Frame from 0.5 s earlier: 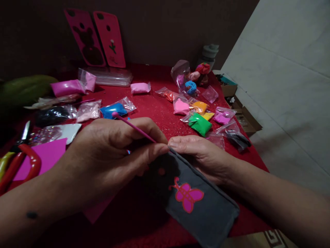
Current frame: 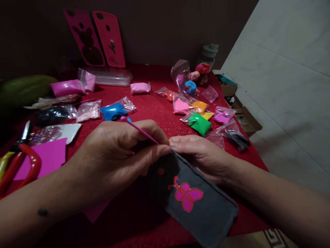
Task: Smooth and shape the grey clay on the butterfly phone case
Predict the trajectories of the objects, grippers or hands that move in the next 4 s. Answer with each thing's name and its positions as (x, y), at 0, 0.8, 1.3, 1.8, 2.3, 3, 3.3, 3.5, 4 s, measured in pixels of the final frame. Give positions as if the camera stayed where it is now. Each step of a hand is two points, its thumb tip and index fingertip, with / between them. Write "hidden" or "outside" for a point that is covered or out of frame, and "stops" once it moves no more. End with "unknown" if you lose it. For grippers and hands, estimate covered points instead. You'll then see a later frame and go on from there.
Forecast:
grey clay-covered butterfly phone case: (188, 196) (187, 196) (186, 196) (186, 194) (185, 192) (177, 171) (171, 162) (168, 157) (166, 157)
pink sculpting tool: (145, 134) (152, 138) (150, 134) (110, 102) (119, 103) hidden hidden hidden hidden
left hand: (167, 147)/(167, 160) (174, 151)/(174, 162) (170, 147)/(169, 161) (155, 122)/(153, 132) (145, 114)/(150, 118) (158, 118)/(160, 122) (169, 137)/(166, 125) (166, 131)/(161, 118) (164, 132)/(159, 116)
right hand: (167, 148)/(173, 153) (165, 147)/(174, 152) (165, 147)/(174, 153) (168, 147)/(172, 152) (169, 144)/(168, 148) (174, 128)/(168, 125) (176, 126)/(166, 122) (176, 125)/(167, 121) (176, 127)/(178, 128)

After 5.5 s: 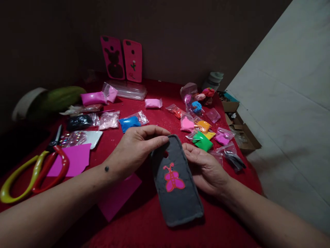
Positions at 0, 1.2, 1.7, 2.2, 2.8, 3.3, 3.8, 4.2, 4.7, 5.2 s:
grey clay-covered butterfly phone case: (175, 179) (175, 174) (173, 168) (173, 152) (186, 133) (186, 136) (184, 139) (184, 138) (183, 134) (181, 136)
blue sculpting knife: (143, 156) (143, 156) (143, 156) (143, 156) (143, 156) (143, 156) (150, 145) (147, 136) (181, 151) (178, 156)
left hand: (172, 138)/(172, 137) (174, 144)/(170, 132) (171, 140)/(167, 128) (160, 130)/(157, 108) (149, 126)/(151, 126) (140, 150)/(139, 147) (137, 154)/(139, 153) (139, 143)/(138, 146) (167, 159)/(176, 170) unknown
right hand: (182, 152)/(180, 152) (184, 149)/(181, 151) (183, 150)/(179, 150) (188, 145)/(188, 142) (201, 136)/(203, 128) (202, 137)/(204, 130) (199, 139)/(206, 139) (203, 139)/(204, 133) (195, 141)/(197, 135) (195, 142)/(198, 139)

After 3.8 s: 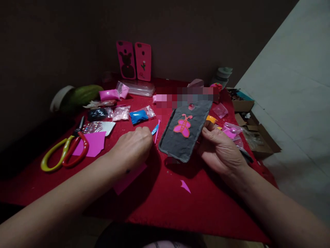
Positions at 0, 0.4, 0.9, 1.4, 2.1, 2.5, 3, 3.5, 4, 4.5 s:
grey clay-covered butterfly phone case: (185, 127) (185, 126) (184, 122) (181, 124) (174, 127) (173, 127) (173, 128) (172, 129) (172, 131) (171, 131)
blue sculpting knife: (154, 131) (150, 122) (175, 128) (174, 133) (172, 140) (174, 140) (175, 141) stops
left hand: (142, 141)/(145, 142) (144, 131)/(144, 135) (166, 140)/(174, 151) unknown
right hand: (199, 127)/(205, 126) (202, 126)/(205, 121) (195, 127)/(198, 123) (194, 129)/(198, 126) (186, 138)/(191, 129) (185, 140)/(190, 130) stops

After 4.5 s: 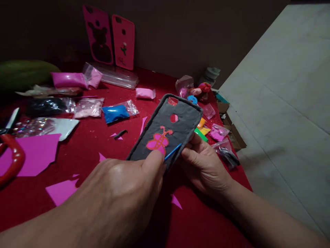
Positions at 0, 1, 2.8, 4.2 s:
blue sculpting knife: (169, 156) (167, 156) (165, 162) (134, 113)
left hand: (149, 170)/(160, 175) (150, 169)/(163, 176) (159, 175)/(156, 192) (147, 119)/(147, 132)
right hand: (179, 151)/(185, 138) (175, 157)/(179, 138) (176, 156)/(182, 137) (178, 155)/(181, 150)

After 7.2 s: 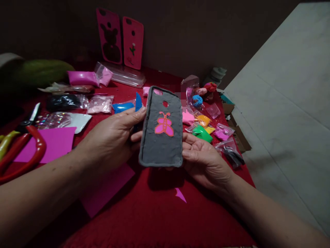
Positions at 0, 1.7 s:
grey clay-covered butterfly phone case: (163, 127) (170, 155)
right hand: (180, 153)/(172, 134) (177, 180)/(175, 169)

